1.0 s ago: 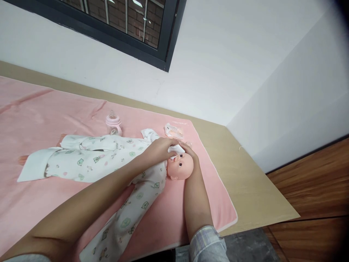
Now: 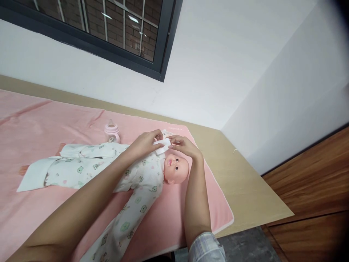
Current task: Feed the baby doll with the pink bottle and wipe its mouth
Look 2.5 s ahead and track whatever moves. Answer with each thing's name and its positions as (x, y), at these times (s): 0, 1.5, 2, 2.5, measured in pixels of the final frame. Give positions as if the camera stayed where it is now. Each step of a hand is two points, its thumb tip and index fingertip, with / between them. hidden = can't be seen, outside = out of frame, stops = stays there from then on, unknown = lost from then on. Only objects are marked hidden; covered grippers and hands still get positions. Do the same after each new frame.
pink baby bottle: (112, 132) (112, 132) (112, 132) (125, 111)
clear bottle cap: (185, 148) (185, 148) (184, 148) (169, 113)
folded white wipe: (162, 146) (174, 137) stops
left hand: (165, 144)/(161, 140) (111, 126)/(103, 112) (114, 137)/(113, 127) (132, 119)/(124, 101)
right hand: (170, 146)/(169, 145) (186, 136)/(185, 136) (184, 152)/(186, 144) (173, 121)/(181, 109)

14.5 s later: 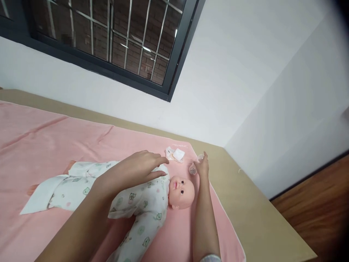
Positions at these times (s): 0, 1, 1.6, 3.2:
pink baby bottle: (195, 167) (179, 154) (146, 145) (123, 153)
clear bottle cap: (201, 157) (194, 150) (201, 150) (190, 170)
left hand: (163, 171)/(168, 167) (178, 163)/(179, 145) (146, 150)/(150, 140) (134, 143)/(117, 127)
right hand: (196, 161)/(205, 152) (182, 156)/(197, 136) (195, 151)/(203, 142) (193, 163)/(195, 160)

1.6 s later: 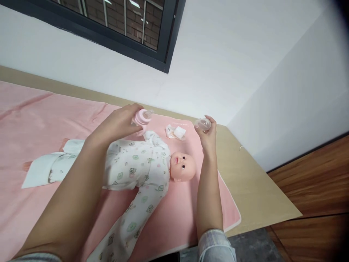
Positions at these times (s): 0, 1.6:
pink baby bottle: (140, 119) (116, 129)
clear bottle cap: (203, 124) (191, 148)
left hand: (141, 125)/(145, 113) (127, 117)/(105, 100)
right hand: (196, 126)/(206, 117) (193, 141)/(195, 138)

